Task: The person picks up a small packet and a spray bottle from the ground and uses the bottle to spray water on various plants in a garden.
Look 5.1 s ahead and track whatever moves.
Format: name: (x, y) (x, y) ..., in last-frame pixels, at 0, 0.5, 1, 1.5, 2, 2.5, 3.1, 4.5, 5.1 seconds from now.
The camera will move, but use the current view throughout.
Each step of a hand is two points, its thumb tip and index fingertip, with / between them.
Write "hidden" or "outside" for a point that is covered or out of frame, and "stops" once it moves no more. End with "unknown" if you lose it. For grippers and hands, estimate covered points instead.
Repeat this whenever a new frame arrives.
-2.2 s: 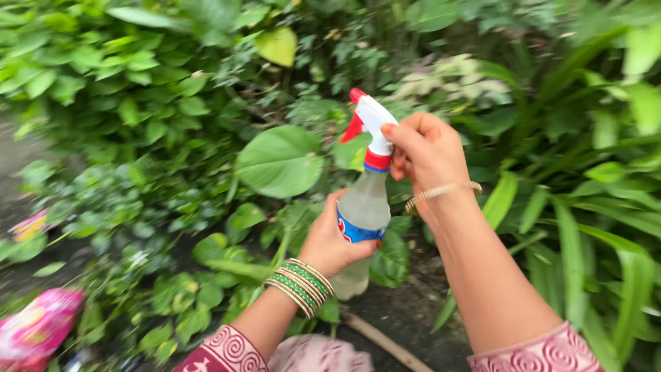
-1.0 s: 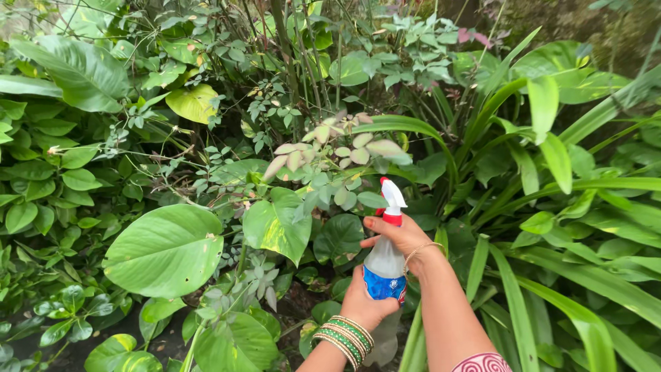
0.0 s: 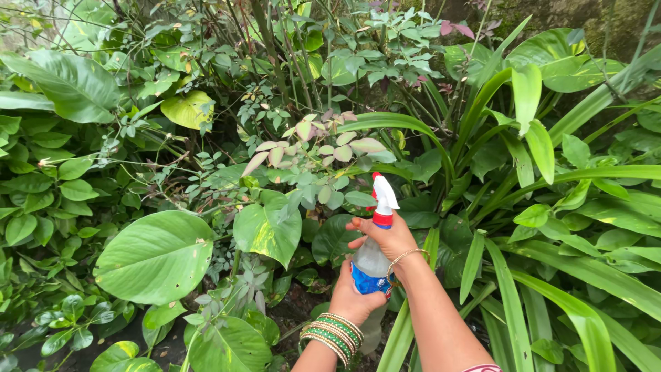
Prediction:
plastic spray bottle with blue label and red-white trigger: (371, 263) (365, 265) (367, 267) (389, 272) (393, 278) (419, 269) (411, 261) (358, 266) (343, 280)
left hand: (386, 295)/(362, 259) (381, 293)/(360, 259) (383, 296)/(359, 262) (365, 270)/(356, 230) (354, 259)/(345, 226) (357, 253)/(350, 228) (371, 260)/(365, 232) (375, 294)/(345, 255) (362, 307)/(334, 276)
right hand: (359, 223)/(366, 209) (346, 222)/(355, 210) (348, 224)/(354, 215) (371, 228)/(379, 214) (373, 234)/(379, 215) (403, 221)/(416, 207) (403, 219)/(416, 205) (344, 217)/(354, 203) (319, 241)/(331, 230)

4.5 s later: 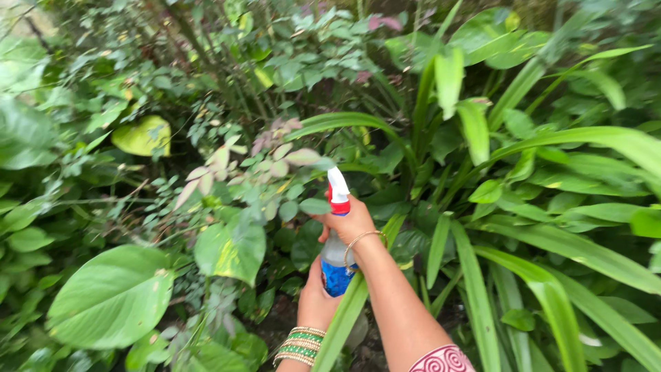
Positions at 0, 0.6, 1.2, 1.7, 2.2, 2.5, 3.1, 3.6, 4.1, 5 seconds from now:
plastic spray bottle with blue label and red-white trigger: (338, 260) (327, 277) (320, 299) (312, 303) (320, 311) (321, 309) (314, 310) (322, 300) (308, 301) (307, 308)
left hand: (358, 285)/(325, 253) (350, 300)/(320, 275) (339, 324)/(318, 305) (331, 330)/(313, 314) (338, 337)/(318, 321) (343, 331)/(323, 317) (334, 332)/(314, 316) (339, 327)/(312, 298) (330, 320)/(302, 302) (325, 323)/(305, 308)
right hand: (316, 216)/(324, 200) (296, 243)/(307, 230) (289, 269)/(300, 259) (278, 273)/(293, 276) (288, 278)/(302, 277) (284, 283)/(301, 279) (278, 283)/(294, 282) (296, 261)/(311, 263) (277, 274)/(290, 266) (277, 276)/(289, 274)

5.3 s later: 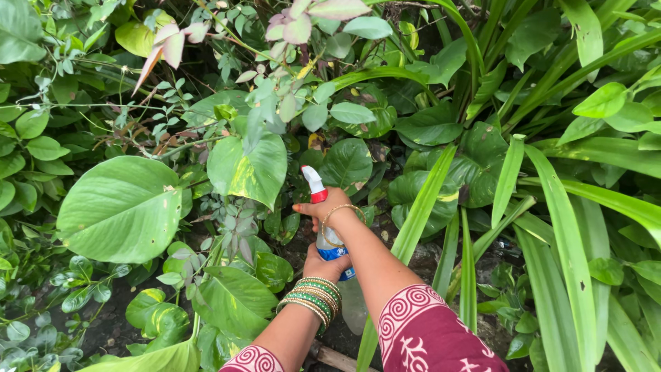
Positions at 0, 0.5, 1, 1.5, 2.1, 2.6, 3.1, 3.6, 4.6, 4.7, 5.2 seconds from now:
plastic spray bottle with blue label and red-white trigger: (330, 242) (333, 242) (339, 236) (342, 234) (341, 233) (340, 233) (341, 232) (337, 241) (330, 238) (331, 239) (336, 245)
left hand: (353, 257)/(327, 242) (356, 256)/(331, 241) (358, 257)/(328, 234) (356, 258)/(330, 232) (357, 254)/(332, 227) (356, 254)/(331, 226) (357, 254)/(332, 225) (356, 259)/(332, 234) (347, 257)/(318, 228) (349, 258)/(321, 229) (356, 259)/(329, 234)
right hand: (295, 209)/(313, 207) (297, 208)/(317, 206) (308, 197)/(325, 195) (313, 196)/(322, 188) (308, 194)/(323, 189) (307, 194)/(322, 190) (307, 193)/(322, 187) (300, 208)/(317, 203) (296, 205)/(309, 193) (294, 208)/(309, 198) (296, 216)/(310, 206)

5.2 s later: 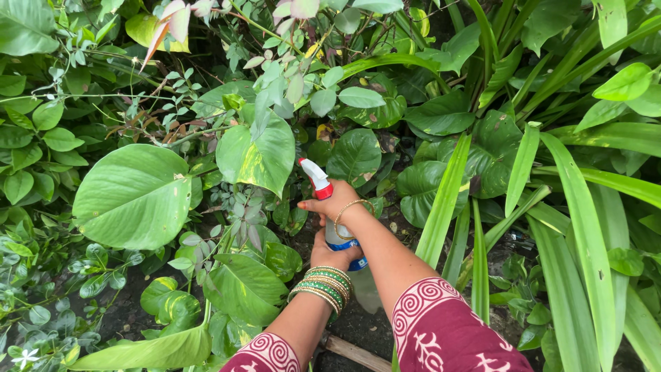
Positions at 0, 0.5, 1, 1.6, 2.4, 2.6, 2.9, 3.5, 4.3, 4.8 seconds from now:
plastic spray bottle with blue label and red-white trigger: (342, 237) (345, 243) (351, 247) (352, 246) (374, 253) (392, 253) (405, 257) (399, 241) (393, 240) (393, 232)
left hand: (362, 251)/(335, 225) (368, 252)/(338, 231) (370, 259)/(350, 241) (370, 262)/(350, 241) (386, 287)/(359, 245) (400, 285)/(378, 248) (364, 211)/(370, 200) (369, 179)/(372, 166) (362, 150)/(358, 142) (372, 163)/(350, 153)
right hand: (301, 207)/(315, 197) (300, 218)/(312, 207) (310, 218)/(328, 215) (314, 216)/(329, 213) (354, 209)/(367, 195) (376, 201)/(385, 202) (385, 214)/(397, 207) (379, 201)/(390, 194) (369, 202)/(383, 192) (380, 194)/(392, 187)

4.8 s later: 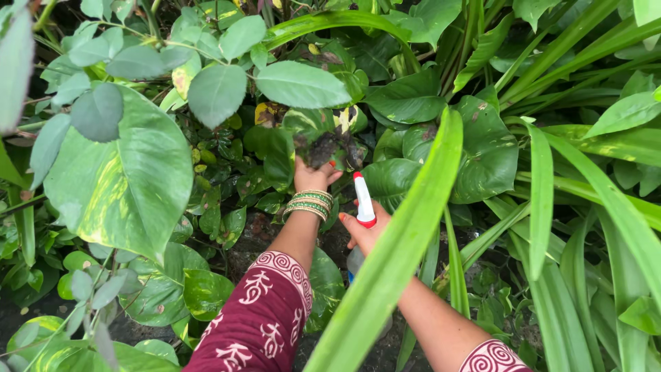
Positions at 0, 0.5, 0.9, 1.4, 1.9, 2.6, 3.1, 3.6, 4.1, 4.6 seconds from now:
plastic spray bottle with blue label and red-white trigger: (358, 260) (367, 267) (367, 246) (375, 260) (366, 257) (369, 260) (367, 263) (375, 265) (372, 274) (374, 287)
small green leaf with dark withered patch: (325, 143) (349, 142) (347, 159) (347, 189) (343, 178) (348, 172) (342, 179) (350, 193) (337, 196) (324, 200)
left hand: (328, 166)/(301, 153) (329, 168)/(342, 142) (341, 149)/(330, 156) (329, 179)/(328, 176) (336, 173)/(331, 166) (344, 168)/(340, 168) (337, 173)/(333, 169) (347, 184)/(347, 183) (333, 201)/(333, 197) (316, 195)/(318, 192)
right hand: (341, 215)/(355, 203) (341, 220)/(353, 207) (354, 208)/(366, 198) (357, 212)/(365, 202) (356, 210)/(363, 203) (348, 210)/(357, 199) (346, 214)/(355, 204) (352, 215)/(361, 204) (354, 227)/(362, 215) (363, 237)/(371, 225)

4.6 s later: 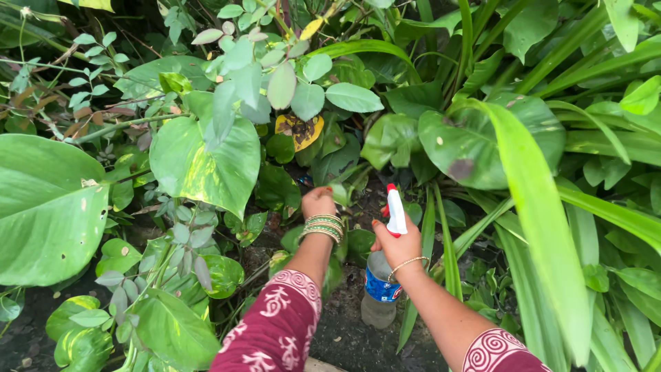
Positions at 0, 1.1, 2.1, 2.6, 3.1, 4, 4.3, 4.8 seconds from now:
plastic spray bottle with blue label and red-white trigger: (384, 268) (376, 263) (228, 360) outside outside outside outside (434, 306)
small green leaf with dark withered patch: (340, 193) hidden (100, 264) outside hidden hidden hidden hidden
left hand: (332, 189)/(334, 186) (336, 206)/(335, 209) (58, 258)/(80, 221) outside outside outside outside (269, 243)/(299, 226)
right hand: (375, 223)/(382, 213) (363, 221)/(371, 212) (164, 311)/(161, 274) outside outside outside outside (403, 229)/(408, 198)

